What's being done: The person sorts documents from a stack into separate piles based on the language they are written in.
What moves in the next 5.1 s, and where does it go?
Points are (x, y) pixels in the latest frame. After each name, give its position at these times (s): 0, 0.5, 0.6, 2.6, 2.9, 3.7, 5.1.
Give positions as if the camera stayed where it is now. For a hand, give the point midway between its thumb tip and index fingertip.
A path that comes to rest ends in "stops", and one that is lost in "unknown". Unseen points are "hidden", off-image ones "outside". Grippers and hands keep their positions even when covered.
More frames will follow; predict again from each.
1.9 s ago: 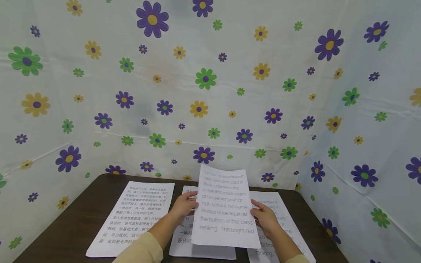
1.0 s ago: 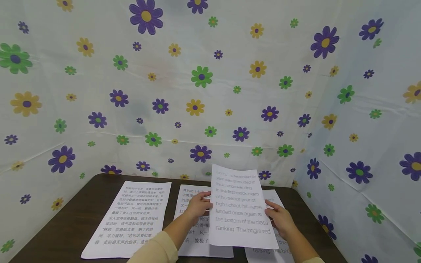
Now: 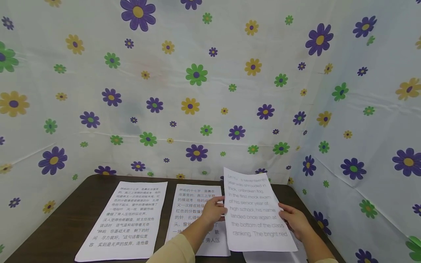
white sheet with English text: (254, 209) (260, 212) (260, 213) (263, 223) stops
left hand: (226, 205) (232, 209) (233, 210) unknown
right hand: (280, 211) (286, 213) (287, 214) (287, 221) (280, 213) (261, 205) (230, 205)

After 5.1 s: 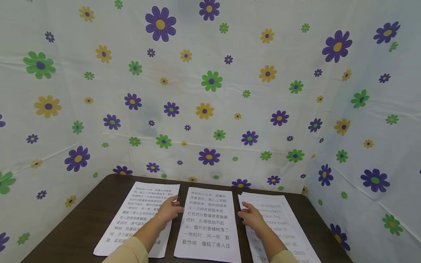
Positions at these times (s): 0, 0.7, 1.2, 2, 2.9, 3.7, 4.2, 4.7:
white sheet with Chinese text: (209, 221) (209, 221) (209, 221) (208, 221) (209, 213) (210, 211) (208, 209) (199, 207)
left hand: (179, 205) (182, 212) (182, 217) (182, 216) (182, 211) (183, 209) (181, 208) (171, 205)
right hand: (242, 210) (237, 217) (236, 218) (235, 221) (234, 221) (235, 217) (234, 212) (227, 209)

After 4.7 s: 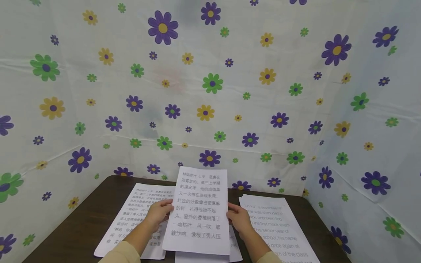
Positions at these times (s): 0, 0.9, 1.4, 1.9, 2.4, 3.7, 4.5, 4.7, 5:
white sheet with Chinese text: (200, 208) (180, 205) (169, 205) (159, 207) (152, 209) (147, 219) stops
left hand: (172, 206) (151, 204) (139, 204) (128, 206) (122, 208) (116, 215) (114, 211) (116, 210) (123, 207)
right hand: (227, 211) (208, 207) (197, 207) (187, 208) (181, 210) (173, 219) (171, 219) (173, 217) (177, 214)

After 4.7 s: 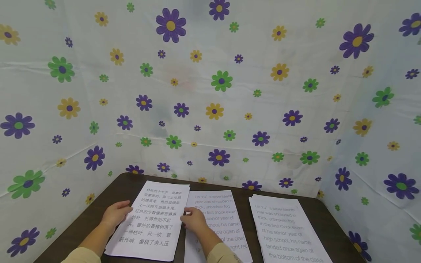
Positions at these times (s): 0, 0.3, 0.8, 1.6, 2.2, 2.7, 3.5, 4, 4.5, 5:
left hand: (127, 207) (134, 205) (149, 205) (169, 210) (186, 214) stops
right hand: (182, 216) (186, 213) (199, 211) (219, 208) (236, 211) (243, 216) (242, 222) (241, 224) (241, 222) (241, 218)

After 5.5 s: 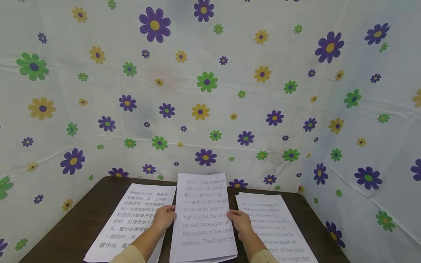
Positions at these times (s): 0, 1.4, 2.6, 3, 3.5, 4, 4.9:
white sheet with English text: (203, 215) (212, 207) (247, 211) (255, 211) (266, 216) (269, 220) (270, 230)
left hand: (174, 213) (183, 201) (218, 202) (226, 202) (236, 207) (241, 211) (243, 222)
right hand: (228, 214) (240, 204) (274, 208) (282, 210) (293, 215) (297, 220) (295, 226)

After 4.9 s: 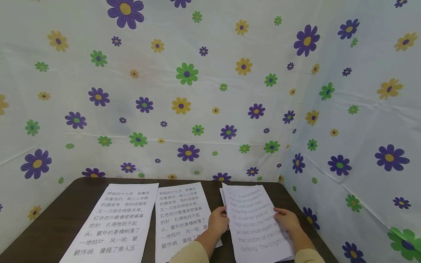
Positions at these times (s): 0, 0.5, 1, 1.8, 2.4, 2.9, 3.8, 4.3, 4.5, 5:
left hand: (227, 216) (227, 216) (228, 214) (211, 208) (183, 203) (161, 208) (153, 214) (158, 217) (158, 217) (156, 206)
right hand: (276, 215) (277, 217) (277, 213) (257, 201) (242, 198) (227, 198) (210, 209) (210, 213) (211, 212) (212, 202)

